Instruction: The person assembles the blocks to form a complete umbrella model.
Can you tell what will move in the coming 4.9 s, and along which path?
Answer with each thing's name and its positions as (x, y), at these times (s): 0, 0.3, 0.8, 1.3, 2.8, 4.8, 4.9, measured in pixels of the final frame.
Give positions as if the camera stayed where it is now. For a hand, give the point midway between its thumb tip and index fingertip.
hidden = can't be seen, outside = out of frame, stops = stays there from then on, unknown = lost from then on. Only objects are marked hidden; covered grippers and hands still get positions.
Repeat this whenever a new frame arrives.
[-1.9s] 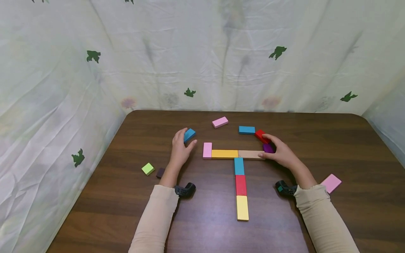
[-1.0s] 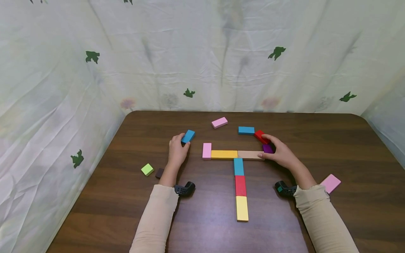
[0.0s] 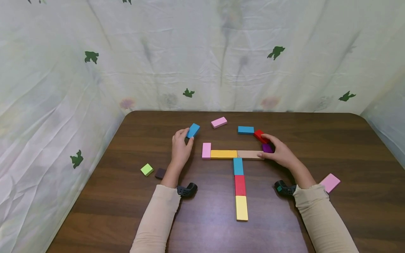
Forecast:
blue rectangular block: (193, 131) (199, 129) (205, 131) (208, 134) (209, 134) stops
left hand: (186, 133) (191, 132) (196, 132) (198, 134) (200, 134) stops

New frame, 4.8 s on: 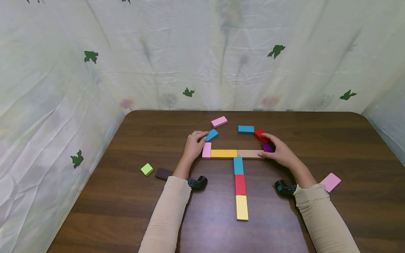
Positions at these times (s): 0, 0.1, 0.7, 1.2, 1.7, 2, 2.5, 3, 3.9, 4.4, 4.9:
left hand: (201, 134) (201, 134) (203, 134) (203, 135) (203, 135) (203, 135) (203, 135) (204, 135) (208, 124) stops

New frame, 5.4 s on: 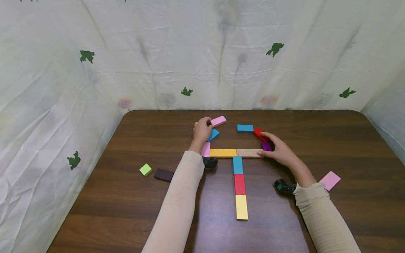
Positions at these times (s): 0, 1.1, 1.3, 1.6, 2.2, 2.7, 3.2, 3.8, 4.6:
pink rectangular block: (218, 121) (222, 123) (222, 123) (223, 124) (226, 126) stops
left hand: (207, 122) (210, 121) (211, 122) (212, 123) (214, 125) (215, 126) (216, 127) (216, 127) (213, 129)

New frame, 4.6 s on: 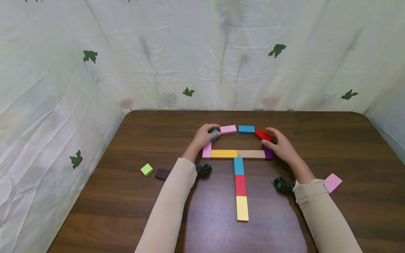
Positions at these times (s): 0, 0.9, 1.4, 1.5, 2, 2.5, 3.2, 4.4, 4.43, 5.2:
right hand: (258, 134) (249, 130) stops

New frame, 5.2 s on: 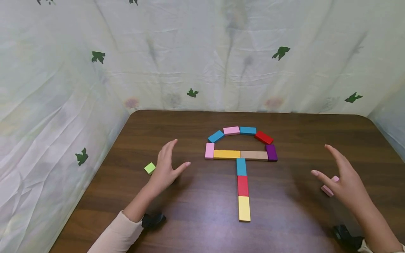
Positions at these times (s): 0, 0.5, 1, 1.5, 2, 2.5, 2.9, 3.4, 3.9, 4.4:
pink rectangular block: (330, 186) (330, 186) (330, 186) (333, 184) (334, 185) (326, 182) (310, 186) (280, 202) (262, 218) (253, 233)
dark brown rectangular block: (167, 173) (167, 173) (167, 173) (168, 174) (169, 172) (174, 172) (186, 176) (203, 188) (214, 199) (218, 208)
left hand: (178, 151) (167, 166) (164, 172) (164, 173) (164, 172) (169, 171) (181, 175) (199, 188) (210, 199) (214, 207)
right hand: (313, 157) (321, 168) (325, 176) (324, 182) (325, 183) (317, 180) (299, 186) (269, 202) (251, 218) (242, 233)

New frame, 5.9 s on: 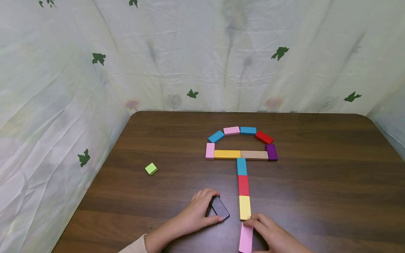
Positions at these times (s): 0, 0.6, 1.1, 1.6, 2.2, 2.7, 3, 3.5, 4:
dark brown rectangular block: (220, 209) (220, 209) (220, 210) (222, 214) (222, 218) (223, 221) (224, 225) stops
left hand: (216, 205) (216, 205) (216, 207) (218, 212) (218, 216) (219, 220) (220, 224) (220, 225) (209, 195)
right hand: (239, 239) (237, 233) (237, 233) (236, 233) (234, 233) (234, 234) (234, 234) (234, 233) (234, 223)

